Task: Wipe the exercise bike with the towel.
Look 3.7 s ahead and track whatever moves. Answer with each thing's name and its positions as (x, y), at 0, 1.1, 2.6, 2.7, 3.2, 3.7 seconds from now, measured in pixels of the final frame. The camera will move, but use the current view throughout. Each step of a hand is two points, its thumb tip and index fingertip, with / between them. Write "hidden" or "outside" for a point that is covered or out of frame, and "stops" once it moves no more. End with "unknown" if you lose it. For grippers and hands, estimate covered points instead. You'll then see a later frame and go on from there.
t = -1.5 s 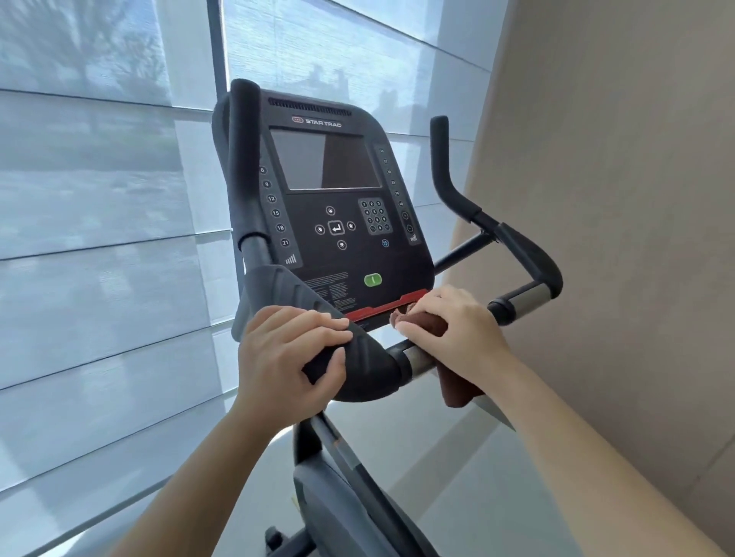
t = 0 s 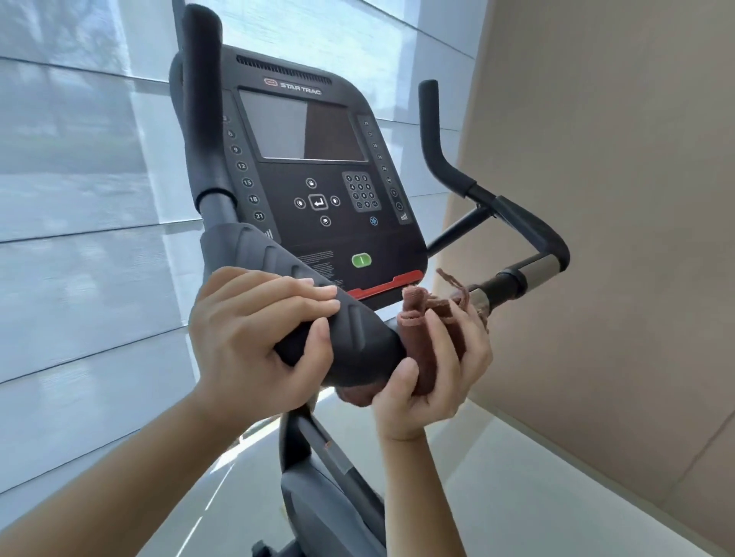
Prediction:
brown towel: (427, 336) (476, 313) (492, 297) (497, 294) (501, 299) (516, 291)
left hand: (320, 298)/(331, 307) (317, 304)/(332, 310) (479, 301)/(460, 298) (471, 305)/(459, 298) stops
right hand: (412, 343)/(419, 308) (469, 272)/(456, 265) (488, 276)/(472, 265) (490, 286)/(477, 263) (488, 301)/(487, 274) (506, 280)/(500, 261)

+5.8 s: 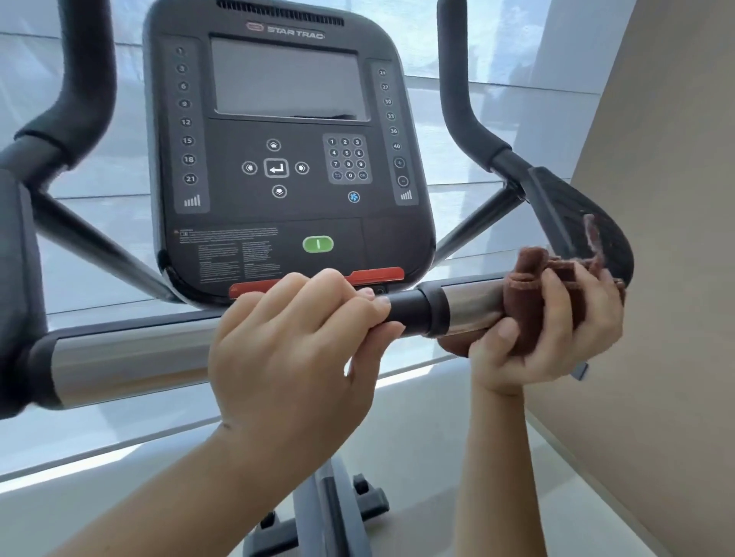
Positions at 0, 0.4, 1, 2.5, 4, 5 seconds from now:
brown towel: hidden (475, 313) (497, 312) outside hidden outside
left hand: (383, 299)/(370, 308) (382, 297)/(370, 307) (380, 299)/(365, 314) outside unknown

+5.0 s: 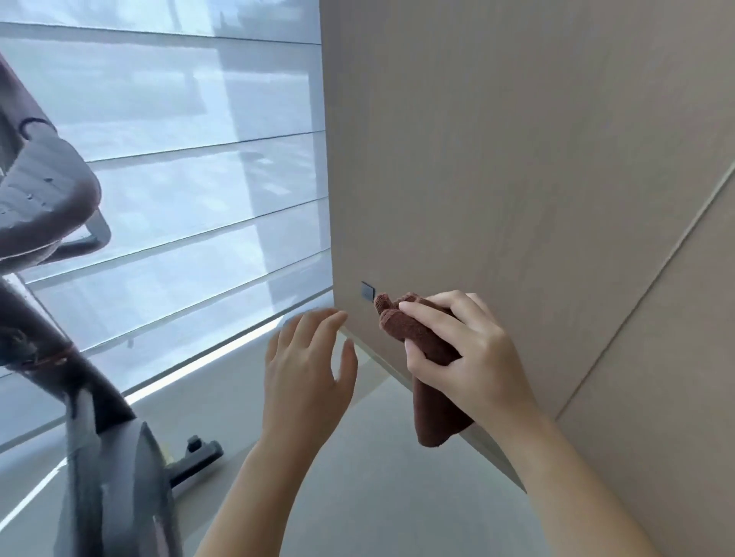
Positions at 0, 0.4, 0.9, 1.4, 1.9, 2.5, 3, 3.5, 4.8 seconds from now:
brown towel: (428, 362) (351, 270) (151, 239) (41, 191) (35, 207) (43, 237) (32, 187) (62, 190) (12, 155)
left hand: (343, 349)/(339, 322) (276, 283)/(265, 266) (36, 257)/(25, 247) outside outside outside outside stops
right hand: (413, 333)/(403, 304) (331, 254)/(317, 234) (125, 222)/(109, 200) outside outside outside outside (40, 188)/outside outside

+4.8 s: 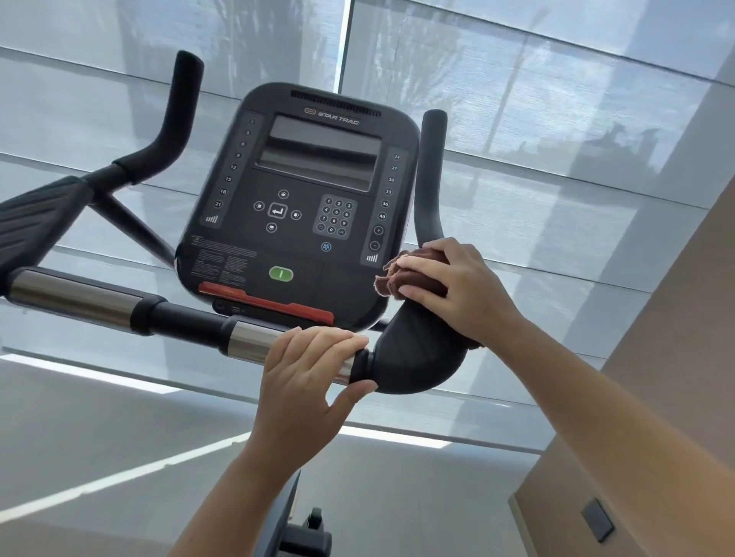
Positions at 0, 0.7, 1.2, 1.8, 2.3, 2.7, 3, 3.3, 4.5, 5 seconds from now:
brown towel: (425, 284) (441, 286) (429, 349) (481, 341) (468, 270) (441, 186) (441, 194) (446, 225) (436, 186) (430, 197)
left hand: (375, 370)/(359, 341) (374, 368)/(357, 341) (373, 368)/(356, 343) (402, 371)/(378, 334) (451, 302)/(436, 249) (455, 286)/(446, 230) (447, 289)/(442, 247) (440, 287)/(439, 247) stops
right hand: (402, 284)/(398, 256) (416, 275)/(410, 253) (400, 336)/(409, 311) (452, 320)/(454, 289) (455, 257)/(452, 234) (427, 183)/(431, 161) (427, 190)/(430, 171) (430, 216)/(435, 197) (419, 188)/(421, 171) (408, 199)/(410, 189)

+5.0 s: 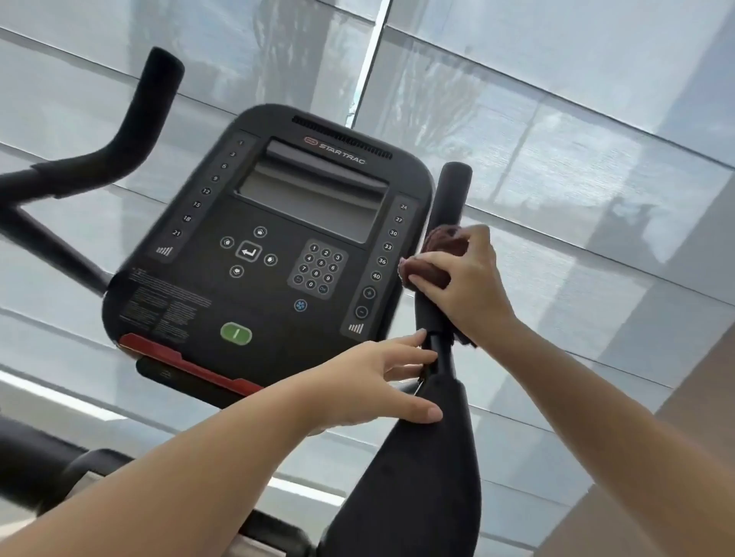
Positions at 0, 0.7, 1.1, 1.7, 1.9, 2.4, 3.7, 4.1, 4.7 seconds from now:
brown towel: (440, 270) (454, 251) (459, 327) (461, 336) (476, 394) (462, 379) (458, 276) (466, 211) (458, 232)
left hand: (442, 414)/(441, 346) (438, 410)/(444, 345) (440, 414)/(451, 347) (477, 450)/(464, 363) (497, 469)/(473, 361) (476, 456)/(459, 371) (453, 421)/(461, 356) (502, 419)/(455, 355) (479, 419)/(459, 355)
right hand: (411, 269)/(415, 255) (435, 249)/(445, 227) (437, 312)/(443, 288) (443, 316)/(451, 292) (457, 363)/(466, 340) (447, 357)/(450, 333) (451, 272)/(457, 249) (469, 200)/(469, 178) (461, 222)/(462, 197)

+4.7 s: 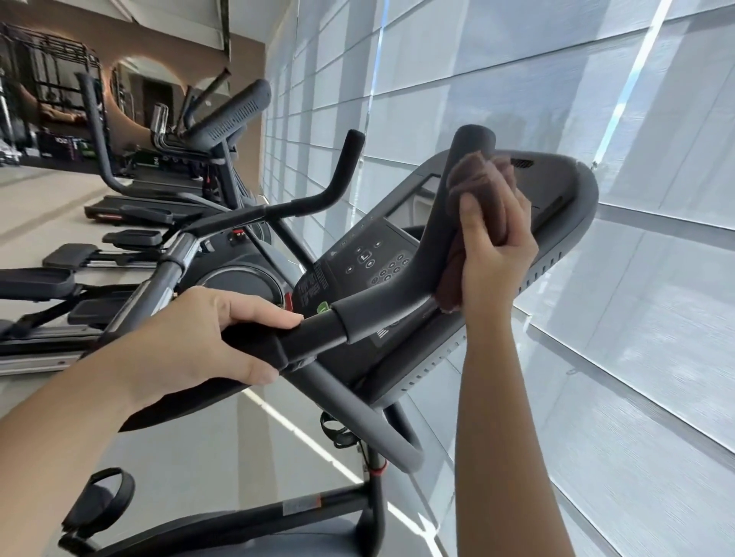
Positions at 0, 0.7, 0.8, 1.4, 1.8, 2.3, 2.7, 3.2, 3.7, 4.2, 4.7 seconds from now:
brown towel: (473, 218) (455, 253) (470, 214) (398, 316) (388, 318) (328, 345) (185, 441) outside outside outside outside
left hand: (272, 392)/(308, 320) (273, 392)/(306, 322) (274, 392)/(306, 322) (282, 391)/(308, 322) (280, 385)/(308, 321) (228, 368)/(260, 334) (77, 460)/(122, 413) outside outside outside outside
right hand: (459, 200)/(477, 170) (441, 234)/(463, 204) (455, 195)/(474, 163) (389, 291)/(415, 282) (370, 292)/(401, 279) (300, 328)/(323, 297) (158, 410)/(189, 364) outside outside outside outside

